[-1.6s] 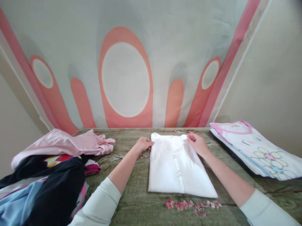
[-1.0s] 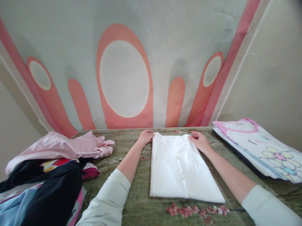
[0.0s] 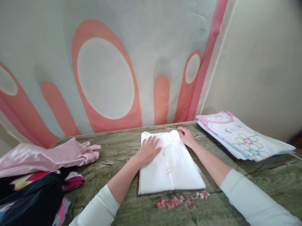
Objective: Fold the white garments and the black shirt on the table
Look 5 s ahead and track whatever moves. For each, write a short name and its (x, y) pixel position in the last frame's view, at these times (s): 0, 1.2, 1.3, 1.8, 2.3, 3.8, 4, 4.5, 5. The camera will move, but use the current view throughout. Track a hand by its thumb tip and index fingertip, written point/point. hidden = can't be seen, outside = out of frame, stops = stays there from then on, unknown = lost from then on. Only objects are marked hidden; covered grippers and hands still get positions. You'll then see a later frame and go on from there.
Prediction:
left hand: (159, 147)/(159, 139) (143, 139)/(144, 134) (145, 138)/(147, 134) (158, 148)/(158, 140) (159, 156)/(161, 146) (185, 210)/(183, 183) (182, 208)/(180, 179) (160, 202)/(154, 176) (159, 202)/(153, 180)
right hand: (181, 132)/(176, 130) (178, 134)/(177, 130) (179, 133)/(177, 129) (169, 141)/(169, 134) (169, 141)/(169, 134) (191, 180)/(183, 160) (196, 165)/(192, 152) unknown

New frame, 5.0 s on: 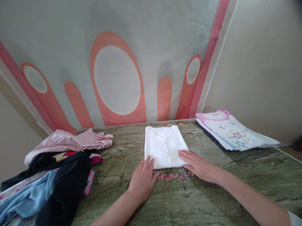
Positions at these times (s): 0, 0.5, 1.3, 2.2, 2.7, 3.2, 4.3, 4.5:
white buttoned shirt: (166, 146) (167, 151) (169, 150) (166, 153) (170, 155) (168, 154) (172, 153) (173, 152)
left hand: (159, 174)/(155, 161) (176, 198)/(168, 172) (167, 150)/(166, 140) (150, 133)/(150, 130) (147, 134)/(146, 129) (148, 135)/(147, 130) (157, 136)/(154, 137) (159, 135)/(159, 135)
right hand: (185, 167)/(177, 155) (188, 166)/(183, 152) (181, 175)/(174, 157) (179, 183)/(172, 161) (185, 159)/(181, 148) (183, 165)/(179, 152) (192, 147)/(194, 147) (194, 145)/(194, 143)

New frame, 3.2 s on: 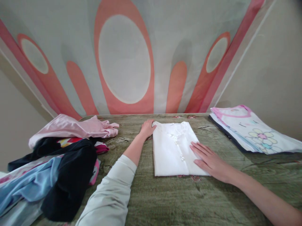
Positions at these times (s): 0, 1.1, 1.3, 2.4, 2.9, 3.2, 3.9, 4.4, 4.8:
white buttoned shirt: (177, 148) (183, 148) (185, 148) (254, 122) (247, 123) stops
left hand: (156, 126)/(155, 121) (167, 129)/(163, 129) (170, 127)/(169, 127) (219, 104)/(216, 105) (226, 125)/(225, 121) (252, 137)/(253, 132) (223, 159)/(225, 157) (170, 157)/(173, 150) (119, 142)/(116, 131)
right hand: (196, 162)/(190, 147) (208, 143)/(210, 144) (211, 142)/(210, 139) (290, 134)/(289, 131) (290, 132)/outside (288, 134)/(289, 129) (235, 128)/(233, 121) (197, 145)/(193, 135) (167, 150)/(164, 141)

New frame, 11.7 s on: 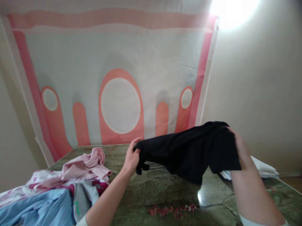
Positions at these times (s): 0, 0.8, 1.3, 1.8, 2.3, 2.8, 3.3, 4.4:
black T-shirt: (191, 151) (171, 176) (160, 189) (161, 191) (163, 185) (156, 176) (156, 179) (156, 181)

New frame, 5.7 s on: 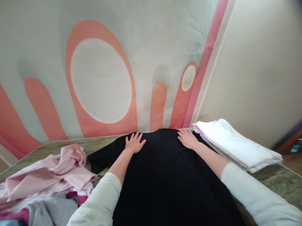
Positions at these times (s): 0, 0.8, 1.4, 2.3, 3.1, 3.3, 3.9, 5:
black T-shirt: (168, 180) (168, 180) (168, 180) (168, 180) (164, 190) (160, 191) (149, 172) (151, 173)
left hand: (145, 140)/(142, 134) (153, 163)/(151, 151) (141, 171)/(139, 159) (83, 193)/(87, 181) (132, 180)/(135, 165) (128, 175)/(130, 162) (211, 201)/(207, 186) (184, 174)/(174, 159)
right hand: (178, 137)/(176, 134) (222, 183)/(210, 168) (265, 225)/(239, 199) (214, 206)/(204, 186) (195, 162)/(191, 159) (197, 171)/(193, 166) (184, 134)/(185, 134) (176, 130)/(177, 127)

